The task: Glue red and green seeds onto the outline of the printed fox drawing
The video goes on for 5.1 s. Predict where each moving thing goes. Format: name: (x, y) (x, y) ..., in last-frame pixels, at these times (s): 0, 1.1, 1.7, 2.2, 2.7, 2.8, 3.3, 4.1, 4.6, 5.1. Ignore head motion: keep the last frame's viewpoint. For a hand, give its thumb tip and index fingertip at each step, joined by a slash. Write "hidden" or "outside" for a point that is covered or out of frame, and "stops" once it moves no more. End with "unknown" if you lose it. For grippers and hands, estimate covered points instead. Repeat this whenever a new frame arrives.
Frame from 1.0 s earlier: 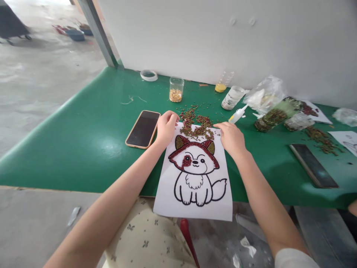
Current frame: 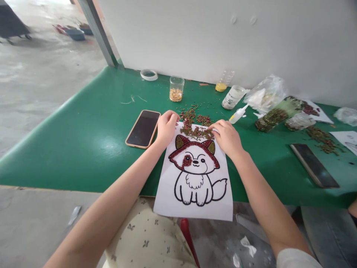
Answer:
left hand: (176, 117)/(180, 121) (176, 117)/(180, 121) (176, 117)/(180, 121) (176, 117)/(180, 121) (176, 117)/(180, 121) (176, 117)/(180, 121) (176, 118)/(180, 121) (177, 117)/(180, 121) (178, 118)/(182, 122) (200, 129)/(203, 130)
right hand: (214, 131)/(208, 130) (209, 133)/(206, 134) (210, 133)/(208, 136) (204, 135)/(203, 138) (194, 153)/(196, 156) (196, 153)/(197, 156) (198, 152)/(198, 154) (202, 140)/(203, 142) (212, 129)/(213, 130) (210, 129)/(212, 126)

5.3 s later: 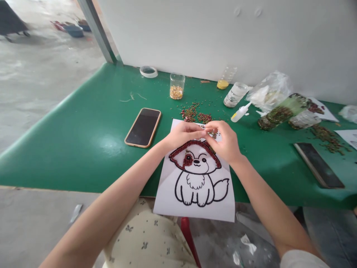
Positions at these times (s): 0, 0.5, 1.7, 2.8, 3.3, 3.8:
left hand: (206, 133)/(206, 137) (185, 112)/(187, 118) stops
right hand: (205, 133)/(205, 128) (192, 148)/(192, 149) (199, 135)/(199, 138) (187, 151)/(184, 155) stops

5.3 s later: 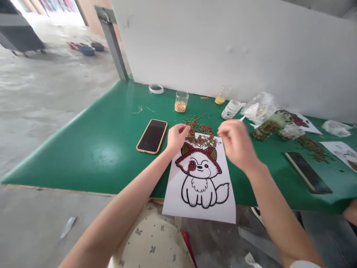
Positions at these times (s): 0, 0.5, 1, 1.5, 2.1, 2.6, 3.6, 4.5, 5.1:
left hand: (189, 126)/(190, 132) (193, 131)/(195, 131) (194, 128)/(195, 129) (204, 133)/(203, 139) (200, 132)/(201, 137) (198, 127)/(196, 131) stops
right hand: (222, 134)/(217, 137) (218, 132)/(216, 135) (220, 131)/(220, 130) (212, 136)/(207, 134) (207, 144)/(206, 145) (200, 166)/(200, 167) (201, 162)/(199, 164) stops

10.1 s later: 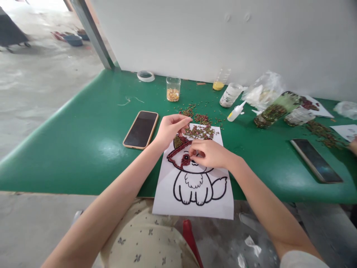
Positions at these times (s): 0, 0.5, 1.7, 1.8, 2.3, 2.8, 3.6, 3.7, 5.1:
small white glue bottle with yellow label: (235, 112) (235, 112) (236, 107) (233, 107) (206, 131) (199, 131) (187, 119) (183, 116) (184, 116)
left hand: (192, 119)/(192, 122) (192, 119)/(192, 122) (187, 116)/(190, 120) (187, 118)/(190, 118) (205, 137)/(205, 131) (202, 142)/(205, 131) (184, 113)/(189, 117) (178, 111)/(184, 114) (183, 112)/(184, 114)
right hand: (193, 156)/(192, 158) (196, 146)/(194, 149) (238, 105)/(232, 109) (237, 105)/(231, 110) (198, 136)/(203, 125) (195, 144)/(190, 119) (221, 112)/(205, 124) (222, 112)/(207, 125) (206, 127)/(202, 127)

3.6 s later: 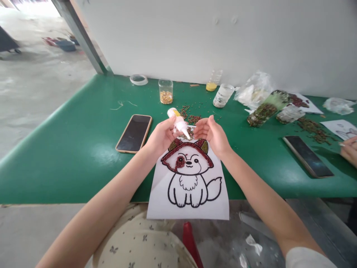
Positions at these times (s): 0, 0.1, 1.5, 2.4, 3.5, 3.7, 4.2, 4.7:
small white glue bottle with yellow label: (178, 121) (174, 119) (175, 118) (182, 125) (189, 137) stops
left hand: (176, 116)/(181, 119) (170, 114)/(176, 116) (175, 115)/(176, 116) (186, 124)/(187, 123) (193, 143)/(195, 137) (192, 144)/(195, 138) (192, 146)/(193, 140) (194, 145)/(194, 141)
right hand: (211, 114)/(197, 125) (212, 114)/(199, 126) (198, 129)/(195, 129) (196, 129)/(195, 109) (182, 143)/(187, 129) (182, 144)/(188, 129) stops

